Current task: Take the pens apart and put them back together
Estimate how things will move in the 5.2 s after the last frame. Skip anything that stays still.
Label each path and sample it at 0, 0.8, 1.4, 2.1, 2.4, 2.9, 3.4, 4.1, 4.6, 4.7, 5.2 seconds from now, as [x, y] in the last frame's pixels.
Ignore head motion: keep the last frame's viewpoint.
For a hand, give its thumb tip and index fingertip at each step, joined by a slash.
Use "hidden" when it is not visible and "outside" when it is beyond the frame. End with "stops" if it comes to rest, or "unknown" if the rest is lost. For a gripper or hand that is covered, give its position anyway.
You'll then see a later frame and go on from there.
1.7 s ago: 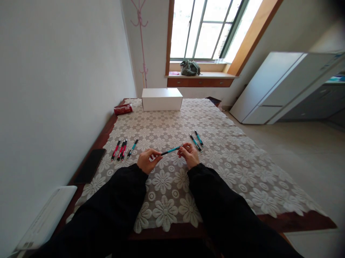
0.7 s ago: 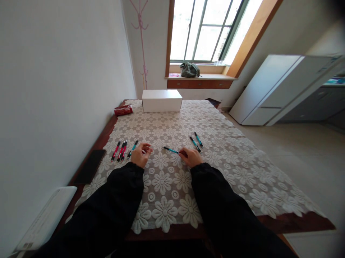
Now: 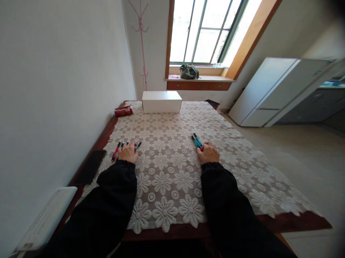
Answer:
teal pen barrel: [137, 147] [139, 148] [150, 149] [166, 159] [165, 164] stops
black pen grip section: [140, 144] [141, 145] [151, 141] [160, 158] [161, 163] [161, 164] [160, 164] [159, 164] hidden hidden hidden
left hand: [137, 150]/[136, 147] [140, 151]/[137, 147] [151, 149]/[149, 144] [162, 161]/[159, 158] [164, 167]/[164, 166] [164, 166]/[163, 169] [164, 166]/[164, 165] [165, 165]/[165, 165] [164, 164]/[162, 166] stops
right hand: [199, 148]/[201, 152] [196, 149]/[198, 150] [174, 156]/[175, 156] [169, 161]/[168, 161] [166, 166]/[166, 166] [165, 168]/[168, 169] [165, 167]/[165, 166] stops

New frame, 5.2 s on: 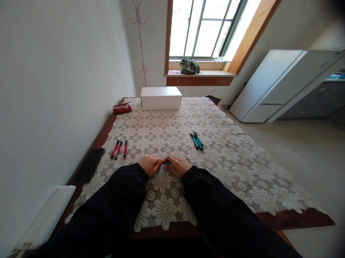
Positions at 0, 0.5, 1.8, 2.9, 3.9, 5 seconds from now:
left hand: [164, 162]/[160, 166] [165, 163]/[162, 164] [162, 162]/[166, 160] [161, 160]/[167, 158] [159, 164]/[169, 159] [164, 167]/[167, 161]
right hand: [166, 166]/[165, 163] [166, 164]/[165, 163] [168, 162]/[166, 162] stops

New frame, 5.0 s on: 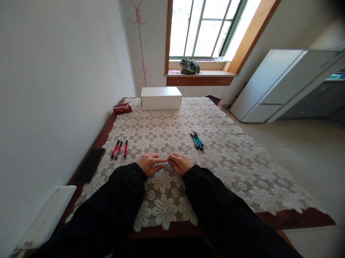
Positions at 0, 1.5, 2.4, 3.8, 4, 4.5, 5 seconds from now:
left hand: [164, 167]/[167, 161] [160, 158]/[159, 157] [160, 158]/[159, 158] [160, 159]/[159, 158] [160, 159]/[159, 158] [162, 160]/[161, 159] [162, 161]/[162, 161]
right hand: [170, 161]/[167, 162] [172, 157]/[172, 159] [174, 157]/[171, 155] [168, 163]/[166, 152] [168, 164]/[165, 156] [169, 161]/[168, 161] [170, 161]/[168, 161]

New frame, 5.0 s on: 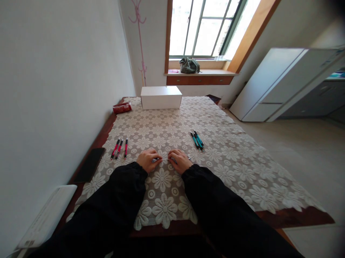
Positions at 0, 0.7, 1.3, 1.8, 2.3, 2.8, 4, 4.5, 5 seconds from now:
teal pen barrel: [188, 158] [188, 158] hidden hidden hidden hidden hidden [177, 162] [180, 161]
black pen grip section: [156, 159] [155, 159] [152, 156] [154, 158] [152, 155] [153, 160] [148, 158] [150, 164] [149, 155]
left hand: [162, 161]/[162, 161] [162, 161]/[161, 161] [156, 157]/[156, 158] [159, 160]/[158, 160] [159, 158]/[155, 154] [161, 160]/[157, 155] [157, 164]/[152, 157] [153, 171]/[152, 164] [151, 159]/[152, 158]

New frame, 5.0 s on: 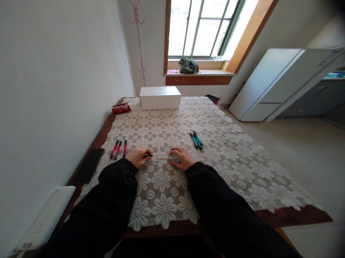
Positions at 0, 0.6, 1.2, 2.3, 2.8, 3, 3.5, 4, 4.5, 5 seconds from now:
teal pen barrel: [179, 161] [184, 161] [182, 155] hidden hidden hidden hidden hidden hidden [186, 154]
left hand: [150, 159]/[151, 158] [152, 160]/[155, 154] [150, 159]/[153, 156] [156, 163]/[156, 162] [156, 162]/[156, 161] [156, 161]/[156, 162] [156, 161]/[156, 162] [157, 161]/[156, 162] [157, 159]/[157, 159] [158, 158]/[158, 159]
right hand: [171, 163]/[169, 155] [184, 163]/[180, 157] [183, 156]/[182, 155] [175, 159]/[175, 159] [177, 159]/[176, 159] [178, 160]/[175, 160] [177, 160]/[175, 160] [176, 160]/[175, 161] [173, 159]/[173, 160] [171, 162]/[169, 162]

